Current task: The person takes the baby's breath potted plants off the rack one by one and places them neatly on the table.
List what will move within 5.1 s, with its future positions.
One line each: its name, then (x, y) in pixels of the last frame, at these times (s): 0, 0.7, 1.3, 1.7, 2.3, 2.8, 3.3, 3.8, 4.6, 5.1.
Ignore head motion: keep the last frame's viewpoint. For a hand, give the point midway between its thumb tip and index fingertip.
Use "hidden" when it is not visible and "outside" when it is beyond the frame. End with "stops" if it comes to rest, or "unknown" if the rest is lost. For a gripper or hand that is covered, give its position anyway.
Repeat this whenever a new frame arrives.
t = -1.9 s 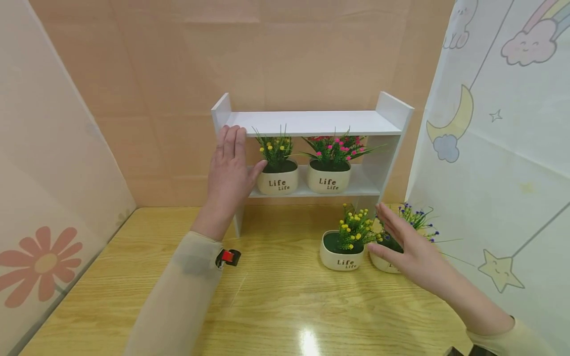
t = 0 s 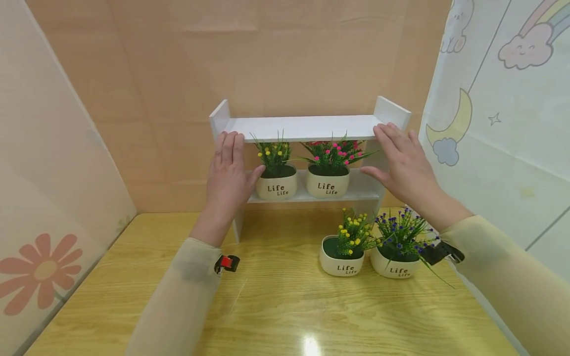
left hand: (255, 150) (255, 150) (256, 150) (255, 150) (254, 156) (261, 171) (264, 172) (269, 169) (274, 171) (275, 172)

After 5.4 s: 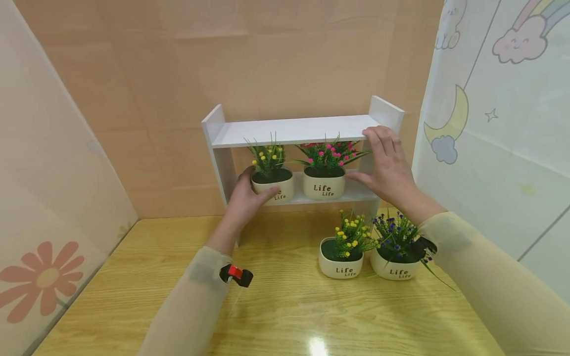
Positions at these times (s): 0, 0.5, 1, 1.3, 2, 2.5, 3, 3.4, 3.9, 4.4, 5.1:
yellow-flowered plant in cream pot: (272, 181) (272, 185) (269, 191) (268, 197) (267, 212) (275, 224) (287, 237) (292, 245) (294, 251) (295, 253) (296, 256)
left hand: (270, 176) (272, 180) (271, 188) (269, 195) (268, 211) (273, 223) (287, 235) (293, 247) (294, 251) (296, 254) (298, 255)

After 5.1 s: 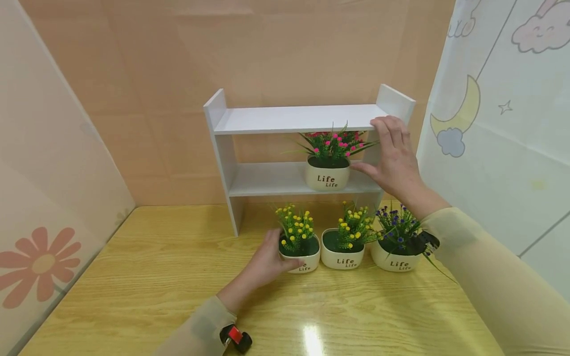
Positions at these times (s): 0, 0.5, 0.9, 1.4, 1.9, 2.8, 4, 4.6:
left hand: (300, 247) (300, 248) (300, 248) (298, 248) (289, 242) (275, 194) (310, 161) (324, 161)

